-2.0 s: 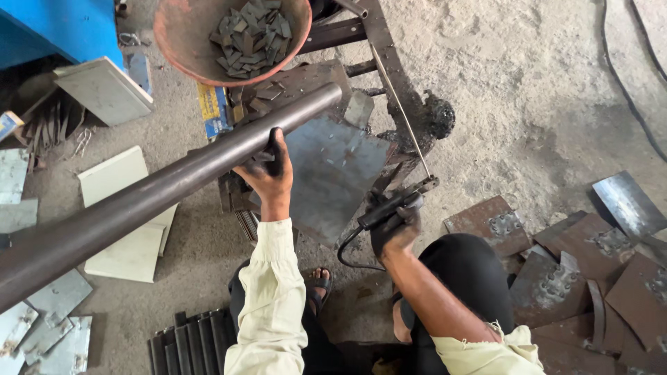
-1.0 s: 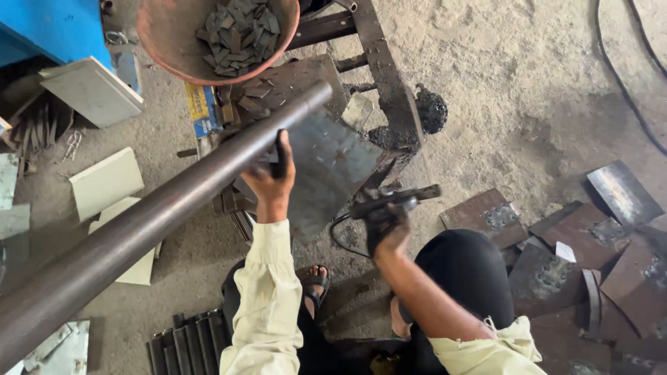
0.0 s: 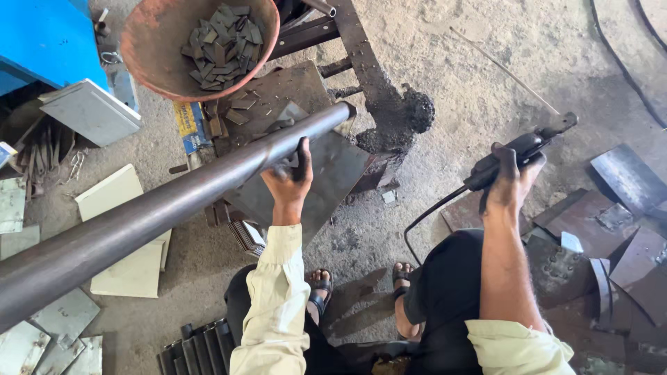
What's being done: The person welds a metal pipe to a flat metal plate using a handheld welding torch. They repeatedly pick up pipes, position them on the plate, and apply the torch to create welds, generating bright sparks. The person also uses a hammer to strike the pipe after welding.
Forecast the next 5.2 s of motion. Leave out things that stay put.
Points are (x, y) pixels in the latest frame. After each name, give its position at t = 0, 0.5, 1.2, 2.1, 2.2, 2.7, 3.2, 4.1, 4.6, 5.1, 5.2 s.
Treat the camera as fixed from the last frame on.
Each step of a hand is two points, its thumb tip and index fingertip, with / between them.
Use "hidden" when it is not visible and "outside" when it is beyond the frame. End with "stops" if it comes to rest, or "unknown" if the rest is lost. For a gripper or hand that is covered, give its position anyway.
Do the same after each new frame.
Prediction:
long steel pipe: (188, 191) (176, 194) (172, 202) (168, 196) (168, 196) (166, 196) (162, 198) (170, 192) (169, 187) stops
welding torch with electrode: (517, 152) (519, 147) (504, 148) (479, 159) (476, 160) (478, 166) (474, 166) (433, 190) stops
left hand: (307, 140)/(288, 133) (304, 139)/(283, 135) (300, 141)/(281, 137) (300, 140)/(273, 135) (299, 140)/(272, 135) (298, 140)/(270, 135) (294, 138)/(275, 126) (302, 136)/(283, 127) stops
right hand: (498, 149)/(522, 144) (494, 147)/(522, 146) (476, 151)/(504, 144) (437, 175)/(477, 154) (435, 176)/(477, 153) (434, 184)/(476, 156) (433, 186)/(481, 151) (401, 212)/(441, 173) stops

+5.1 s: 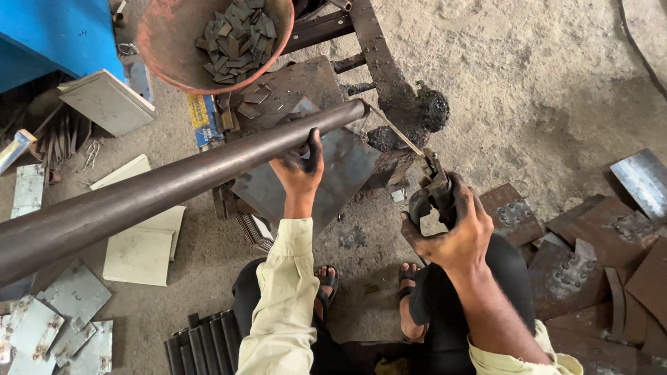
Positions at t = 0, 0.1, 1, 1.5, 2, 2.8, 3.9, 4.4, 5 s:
long steel pipe: (193, 175) (193, 176) (192, 178) (189, 176) (179, 187) (179, 184) (279, 152) (352, 75) (348, 100)
flat steel plate: (328, 168) (328, 168) (328, 168) (328, 168) (328, 168) (328, 168) (328, 168) (338, 181) (338, 183)
welding torch with electrode: (439, 190) (439, 190) (433, 195) (413, 202) (404, 207) (505, 190) (528, 315) stops
left hand: (318, 131)/(300, 127) (318, 131)/(299, 127) (318, 132)/(293, 119) (317, 141)/(289, 127) (305, 139)/(284, 129) (306, 133)/(282, 129) (330, 152)/(311, 133) (372, 113)/(339, 49) (358, 116)/(334, 82)
right hand: (409, 213)/(450, 172) (408, 213)/(450, 172) (405, 220)/(443, 174) (392, 229)/(425, 180) (390, 234)/(409, 185) (527, 172)/(508, 155) (435, 207)/(441, 198) (393, 191)/(398, 183) (391, 189)/(393, 180)

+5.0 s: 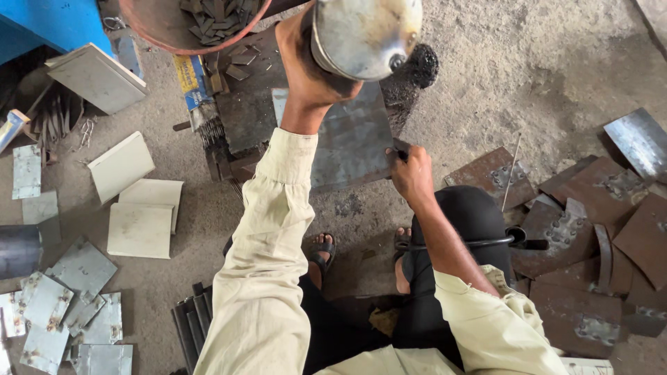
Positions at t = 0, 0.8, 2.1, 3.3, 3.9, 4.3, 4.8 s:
long steel pipe: (360, 36) (196, 116) (189, 126) (168, 129) (183, 131) (189, 132) (190, 134)
flat steel plate: (342, 138) (305, 133) stops
welding torch with electrode: (523, 242) (523, 242) (530, 133) (476, 141) (455, 159) (445, 163) (439, 168)
left hand: (369, 54)/(345, 16) (243, 87)/(229, 87) (242, 91)/(228, 89) (231, 88)/(213, 85) (242, 94)/(226, 90) (250, 95)/(234, 92) (254, 96)/(239, 92)
right hand: (391, 151)/(392, 143) (390, 211)/(380, 199) (492, 141)/(549, 121) (436, 164)/(497, 124) (414, 178)/(469, 145) (406, 184)/(460, 151) (403, 188)/(433, 160)

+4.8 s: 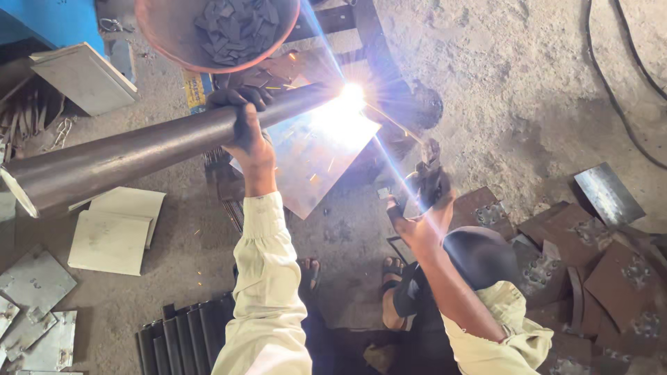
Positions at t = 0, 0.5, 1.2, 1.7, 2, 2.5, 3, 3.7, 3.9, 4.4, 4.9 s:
long steel pipe: (188, 138) (184, 139) (181, 139) (188, 143) (192, 167) (187, 125) (259, 39) (244, 53) (249, 53) (243, 50) (240, 49)
flat steel plate: (313, 148) (313, 148) (313, 148) (313, 148) (308, 142) (276, 149) (226, 68) (323, 74) (329, 76) (326, 75) (322, 73)
welding torch with electrode: (427, 182) (417, 192) (451, 201) (444, 193) (439, 189) (443, 186) (434, 194) (396, 205) (391, 203) (391, 203) (396, 200)
left hand: (255, 104)/(239, 99) (252, 107)/(236, 102) (253, 107)/(236, 102) (256, 110)/(240, 106) (273, 110)/(254, 111) (240, 95)/(221, 99) (274, 45)/(231, 13) (266, 51)/(249, 43) (270, 51)/(255, 43) (265, 46)/(241, 38) (265, 46)/(224, 35)
right hand: (391, 199)/(421, 174) (384, 208)/(416, 181) (407, 202)/(459, 194) (395, 201)/(451, 185) (390, 199)/(455, 185) (393, 194)/(465, 184) (397, 208)/(454, 185) (366, 223)/(403, 198) (362, 224)/(402, 194) (368, 221)/(400, 190) (372, 218)/(407, 188)

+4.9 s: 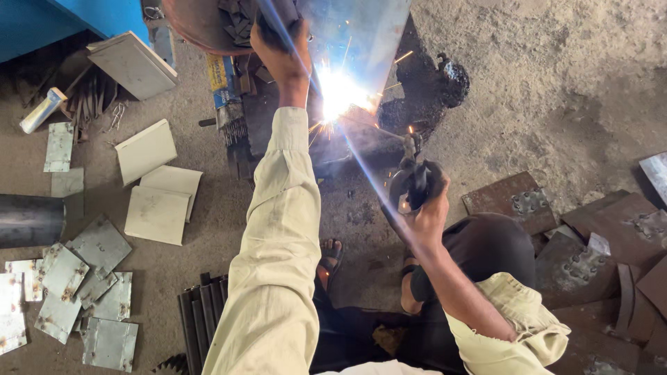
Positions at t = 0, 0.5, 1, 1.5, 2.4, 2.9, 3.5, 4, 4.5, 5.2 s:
long steel pipe: (281, 25) (273, 27) (267, 33) (240, 22) (364, 206) (352, 207) (358, 206) (350, 217) (354, 215) (354, 210)
flat steel plate: (353, 48) (348, 50) (343, 55) (397, 55) (341, 248) (341, 205) (342, 205) (339, 205) (347, 201) (343, 190)
welding torch with electrode: (416, 179) (410, 183) (496, 182) (621, 288) (538, 244) stops
left hand: (305, 23)/(268, 11) (292, 24)/(272, 14) (288, 33)/(264, 22) (312, 63)/(277, 53) (347, 205)/(347, 182) (292, 191)/(287, 171) (260, 184)/(256, 169) (284, 191)/(281, 174) (321, 203)/(320, 188) (362, 218)/(355, 222)
right hand: (386, 192)/(424, 165) (379, 206)/(416, 169) (482, 179)/(519, 160) (665, 281)/(637, 263) (365, 195)/(355, 213) (351, 223)/(352, 224) (359, 220)/(357, 225) (350, 236)/(352, 228) (353, 239)/(357, 227) (351, 229)/(359, 218)

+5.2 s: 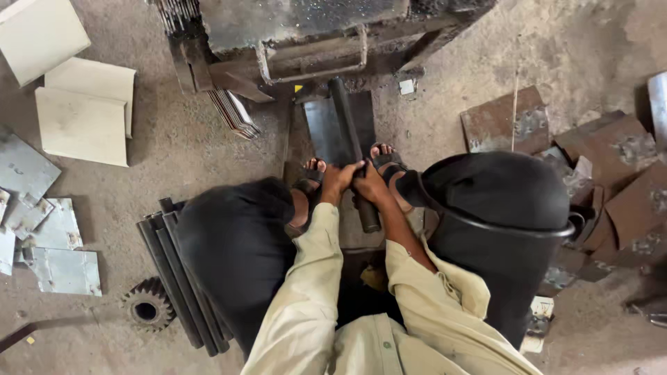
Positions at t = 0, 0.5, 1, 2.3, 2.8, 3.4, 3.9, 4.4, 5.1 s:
flat steel plate: (338, 127) (341, 134) (347, 138) (337, 138) (334, 130) (338, 136) (335, 138) (333, 138) (336, 145)
left hand: (361, 163)/(350, 164) (358, 161)/(346, 165) (323, 113)/(305, 105) (331, 131)/(315, 132) (354, 155)/(336, 166) (352, 159)/(336, 171) (354, 156)/(341, 171) (354, 160)/(342, 172) (332, 153)/(312, 162)
right hand: (352, 179)/(359, 164) (351, 177)/(363, 163) (354, 174)/(360, 156) (345, 177)/(347, 169) (345, 173)/(348, 166) (345, 179)/(347, 169) (345, 177)/(347, 170) (344, 177)/(347, 168) (341, 181)/(341, 170)

